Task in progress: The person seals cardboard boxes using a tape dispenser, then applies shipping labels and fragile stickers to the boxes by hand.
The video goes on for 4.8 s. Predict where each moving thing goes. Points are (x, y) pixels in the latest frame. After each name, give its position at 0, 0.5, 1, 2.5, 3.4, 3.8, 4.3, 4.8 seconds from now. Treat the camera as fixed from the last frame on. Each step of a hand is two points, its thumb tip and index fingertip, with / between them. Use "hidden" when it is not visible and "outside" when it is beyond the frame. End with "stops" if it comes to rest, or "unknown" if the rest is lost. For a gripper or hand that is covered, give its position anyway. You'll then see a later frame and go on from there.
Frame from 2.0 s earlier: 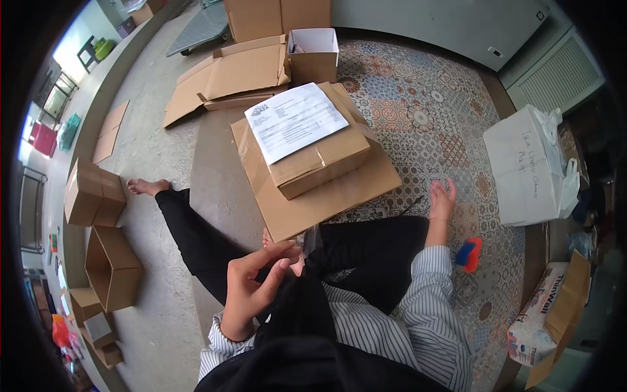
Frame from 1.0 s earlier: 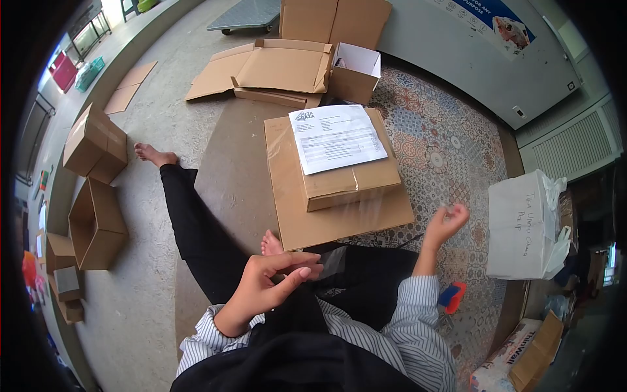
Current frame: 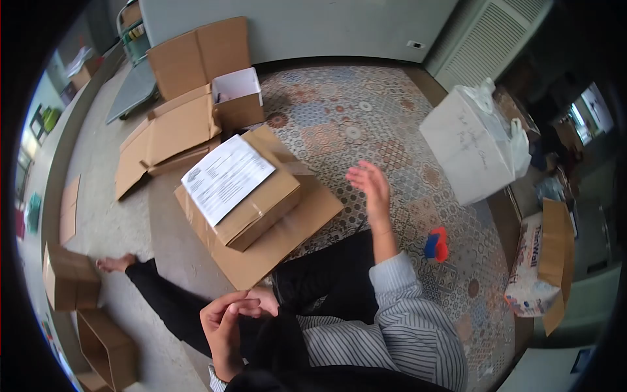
piece of clear tape: (279, 298) (270, 283) (280, 280) (282, 277) (306, 263) (301, 266) (290, 275) (287, 268)
left hand: (233, 305)/(242, 292) (252, 285)/(248, 273) (267, 282)/(256, 264) (261, 275)/(265, 263) (289, 263)/(285, 248) (288, 268)/(290, 264) (280, 282)/(282, 274) (276, 271)/(258, 242)
right hand: (366, 172)/(360, 163) (283, 276)/(278, 277) (287, 265)/(301, 231) (292, 272)/(291, 272) (317, 257)/(317, 254) (325, 250)/(311, 251) (307, 261)/(298, 264) (299, 264)/(294, 258)

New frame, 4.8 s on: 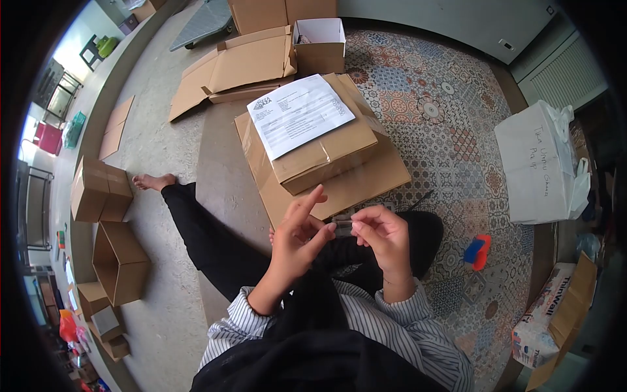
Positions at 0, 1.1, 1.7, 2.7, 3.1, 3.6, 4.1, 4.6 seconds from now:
white printed shipping label: (300, 116) (309, 111) (265, 146) (336, 207) (306, 96) (296, 106) (289, 109) (291, 111)
piece of clear tape: (343, 225) (396, 198) (408, 183) hidden hidden hidden hidden hidden
left hand: (329, 225)/(320, 189) (291, 130)/(254, 116) (253, 178)/(242, 163) (303, 214)/(293, 195) (245, 145)/(208, 124) (278, 153)/(271, 131) (279, 164)/(275, 146) (274, 164)/(273, 149)
right hand: (356, 225)/(353, 217) (410, 198)/(430, 180) (418, 186)/(434, 173) (423, 208)/(374, 173) (316, 96)/(317, 85) (308, 103)/(307, 85) (284, 132)/(280, 93) (307, 109)/(314, 86)

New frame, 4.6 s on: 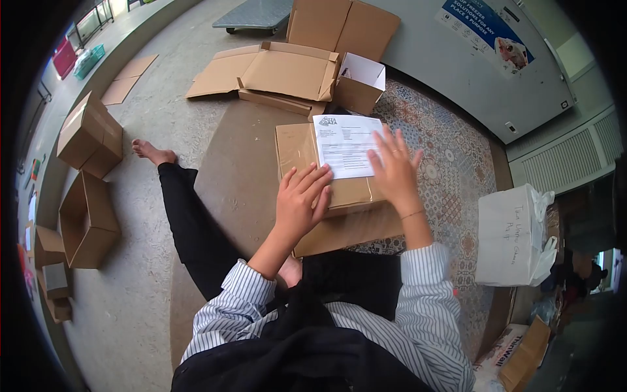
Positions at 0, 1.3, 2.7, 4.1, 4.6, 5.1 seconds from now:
sealed cardboard box with flat base: (345, 186) (332, 192) (335, 189) (345, 185) stops
small box with white interior: (360, 83) (360, 83) (422, 208) (438, 203) stops
red and white fragile sticker: hidden hidden (406, 212) (470, 186) (437, 212) (420, 223)
pink sticky note: hidden hidden (412, 197) (461, 172) (426, 199) (409, 213)
left hand: (326, 189)/(330, 175) (295, 234)/(284, 217) (294, 232)/(281, 219) (299, 231)/(286, 214) (317, 241)/(318, 227) (326, 240)/(326, 228)
right hand: (369, 151)/(377, 133) (404, 186)/(402, 183) (418, 201)/(416, 205) (476, 192)/(478, 187) (453, 215)/(455, 206) (434, 226)/(436, 214)

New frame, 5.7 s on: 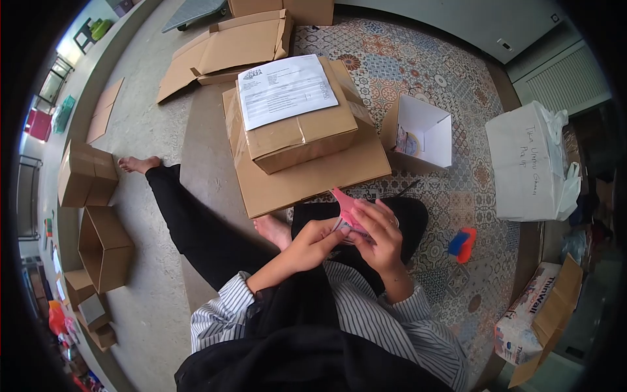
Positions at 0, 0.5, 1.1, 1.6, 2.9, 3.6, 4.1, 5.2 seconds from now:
red and white fragile sticker: (353, 216) (351, 210) (347, 214) (328, 211) (380, 155) (359, 155) (338, 159) (310, 166)
pink sticky note: (348, 206) (343, 200) (469, 187) (427, 123) (405, 135) stops
left hand: (348, 230)/(356, 234) (341, 229)/(346, 232) (321, 231)/(335, 229) (302, 233)/(316, 229) (273, 186)/(280, 175) (274, 179)/(282, 169) (275, 180)/(283, 169) (275, 177)/(278, 174)
right hand: (350, 234)/(358, 207) (351, 222)/(352, 218) (478, 198)/(481, 195) (438, 127)/(436, 123) (400, 157)/(399, 147) (381, 152)/(378, 142) (359, 154)/(355, 143) (342, 159)/(338, 159)

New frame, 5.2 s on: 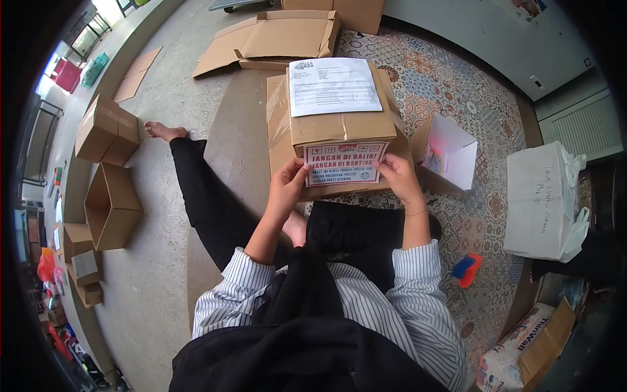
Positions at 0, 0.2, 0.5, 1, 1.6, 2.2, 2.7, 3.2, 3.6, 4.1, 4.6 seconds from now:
left hand: (308, 167)/(312, 165) (307, 168)/(315, 167) (304, 160)/(318, 159) (304, 158)/(321, 157) (306, 157)/(323, 155) (305, 158)/(324, 156) (304, 160)/(323, 158) (304, 155)/(334, 160) (312, 156)/(338, 161) (311, 156)/(337, 162) (301, 211)/(268, 171)
right hand: (375, 163)/(370, 162) (377, 164)/(373, 164) (379, 165)/(375, 167) (380, 163)/(377, 168) (383, 155)/(374, 158) (384, 157)/(375, 156) (385, 158)/(376, 161) (350, 187)/(378, 160) (333, 182)/(342, 154) (323, 189)/(336, 159) (382, 193)/(419, 168)

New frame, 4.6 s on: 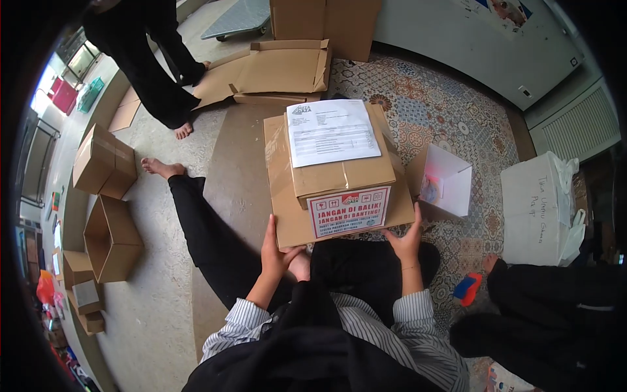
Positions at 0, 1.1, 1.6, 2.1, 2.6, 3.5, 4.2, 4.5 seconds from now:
sealed cardboard box with flat base: (340, 174) (341, 157) (341, 157) hidden hidden hidden hidden hidden
open empty cardboard box: (113, 237) (113, 237) (113, 237) (113, 237) (110, 240) (38, 265) hidden hidden
left hand: (306, 253)/(272, 216) (239, 271)/(218, 246) (213, 351)/(205, 367) (214, 349)/(207, 365) (152, 282)/(162, 290) unknown
right hand: (382, 231)/(417, 204) (384, 260)/(386, 251) (176, 312)/(168, 291) (133, 245)/(129, 238) (115, 255)/(113, 251) unknown

